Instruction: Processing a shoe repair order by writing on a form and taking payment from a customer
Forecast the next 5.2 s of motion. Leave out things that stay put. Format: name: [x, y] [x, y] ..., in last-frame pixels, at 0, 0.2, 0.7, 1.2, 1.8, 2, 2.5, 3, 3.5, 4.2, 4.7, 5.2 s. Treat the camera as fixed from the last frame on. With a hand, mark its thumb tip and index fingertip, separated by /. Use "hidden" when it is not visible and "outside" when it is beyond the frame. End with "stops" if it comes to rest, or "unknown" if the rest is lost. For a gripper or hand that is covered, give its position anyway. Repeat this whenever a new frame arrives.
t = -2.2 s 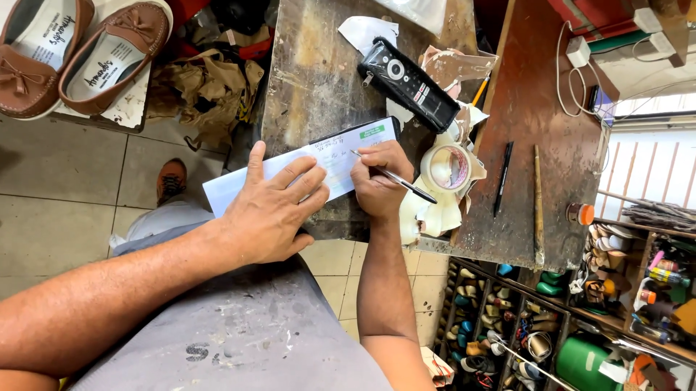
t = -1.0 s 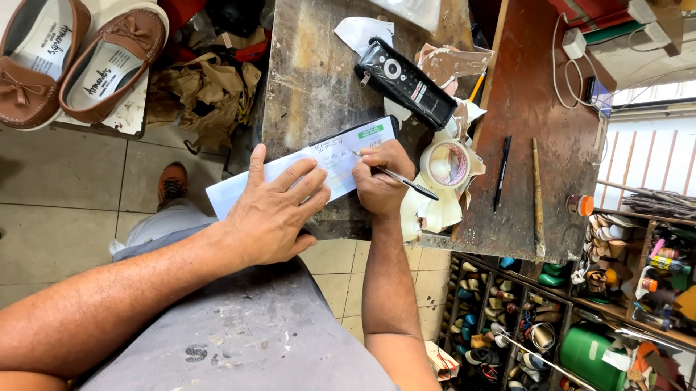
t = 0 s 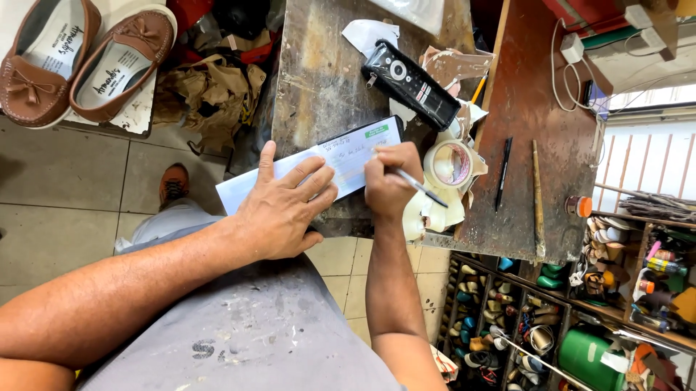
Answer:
clear ballpoint pen with black cap: [409, 179] [388, 185] [389, 184] [398, 178] [394, 183] [393, 184] [393, 183] [395, 184] stops
right hand: [376, 157]/[380, 163] [353, 167]/[359, 174] [352, 167]/[359, 173] [360, 163]/[368, 168] [358, 164]/[364, 170] [358, 164]/[364, 170] [359, 168]/[364, 172] [362, 165]/[368, 170] [363, 166]/[368, 170] [366, 161]/[372, 167] stops

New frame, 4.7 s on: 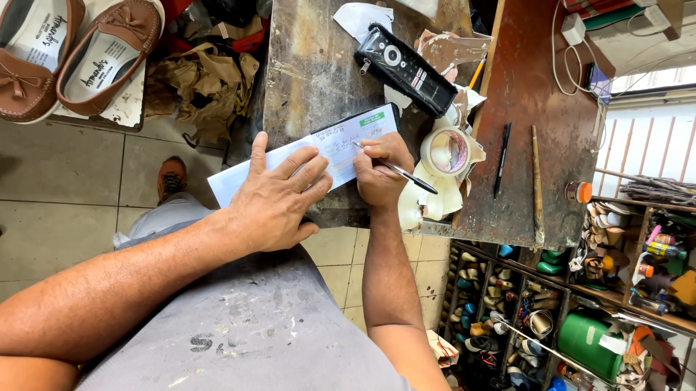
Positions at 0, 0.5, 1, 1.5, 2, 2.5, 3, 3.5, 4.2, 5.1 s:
right hand: [364, 149]/[368, 154] [365, 150]/[369, 155] [366, 149]/[372, 155] [368, 147]/[377, 152] [369, 147]/[375, 152] [369, 146]/[376, 152] [369, 146]/[376, 152] [369, 146]/[376, 152] [371, 146]/[379, 150] [352, 166]/[363, 171]

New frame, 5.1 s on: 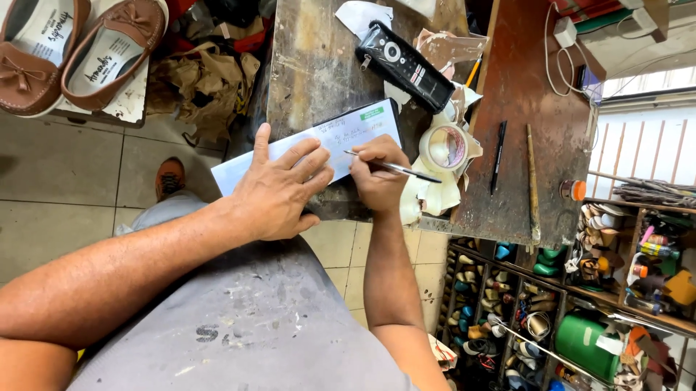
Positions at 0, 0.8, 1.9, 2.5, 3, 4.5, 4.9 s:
clear ballpoint pen with black cap: [393, 166] [389, 171] [406, 162] [406, 161] [424, 155] [428, 165] [431, 163]
right hand: [354, 155]/[365, 159] [357, 154]/[362, 161] [373, 147]/[378, 152] [374, 146]/[381, 151] [384, 146]/[397, 149] [391, 147]/[401, 156] [393, 146]/[403, 153]

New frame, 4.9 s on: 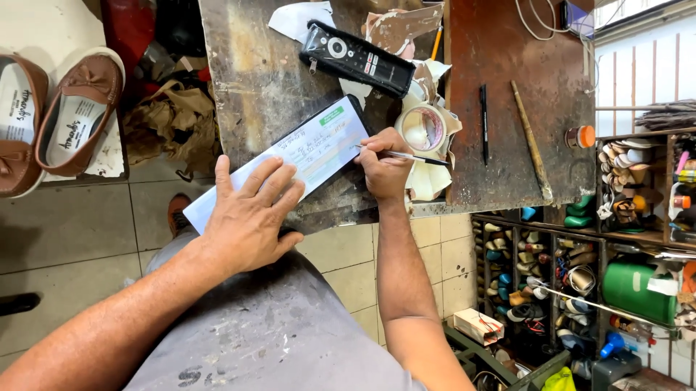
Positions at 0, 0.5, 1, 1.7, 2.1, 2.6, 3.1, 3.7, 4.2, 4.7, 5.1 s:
clear ballpoint pen with black cap: [403, 155] [417, 162] [371, 160] [364, 154] [367, 156] [354, 159] [388, 154] [377, 157] [379, 153] [381, 152] [405, 150]
right hand: [361, 147]/[372, 152] [380, 148]/[391, 154] [329, 163]/[337, 165] [332, 162]/[332, 170] [333, 163]/[333, 166] [327, 156]/[335, 170] [345, 159]/[351, 161] [336, 162]/[344, 164] [341, 156]/[347, 158] [345, 154]/[350, 156] [389, 150]/[378, 143]

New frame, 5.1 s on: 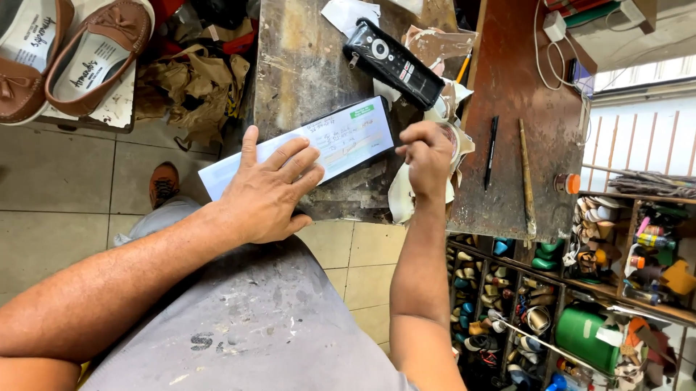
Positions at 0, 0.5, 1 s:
clear ballpoint pen with black cap: [426, 150] [418, 144] [406, 204]
white receipt slip with green label: [346, 138] [348, 139] [363, 164]
left hand: [305, 223]/[317, 174] [307, 224]/[320, 174] [319, 161]/[348, 98]
right hand: [410, 147]/[401, 138] [385, 139]/[389, 135] [393, 169]/[387, 171]

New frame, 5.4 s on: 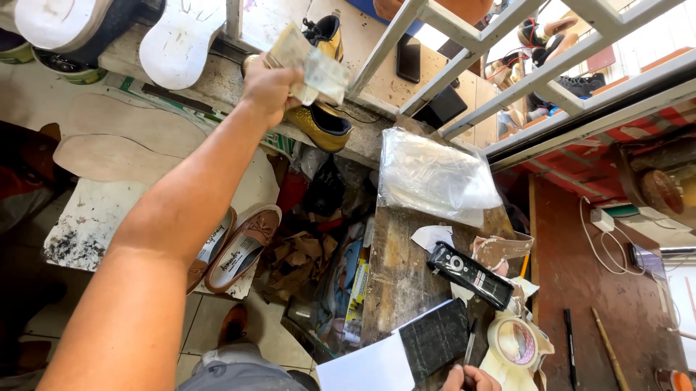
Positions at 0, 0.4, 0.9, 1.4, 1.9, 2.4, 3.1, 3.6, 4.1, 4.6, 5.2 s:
bunch of banknotes: [308, 67] [318, 225] [299, 379] outside outside [221, 390] outside outside outside [352, 375] hidden
left hand: [300, 77]/[293, 62] [309, 222]/[296, 201] [288, 353]/[283, 341] outside outside outside/[212, 380] outside outside outside [340, 368]/[343, 363] outside/[381, 390]

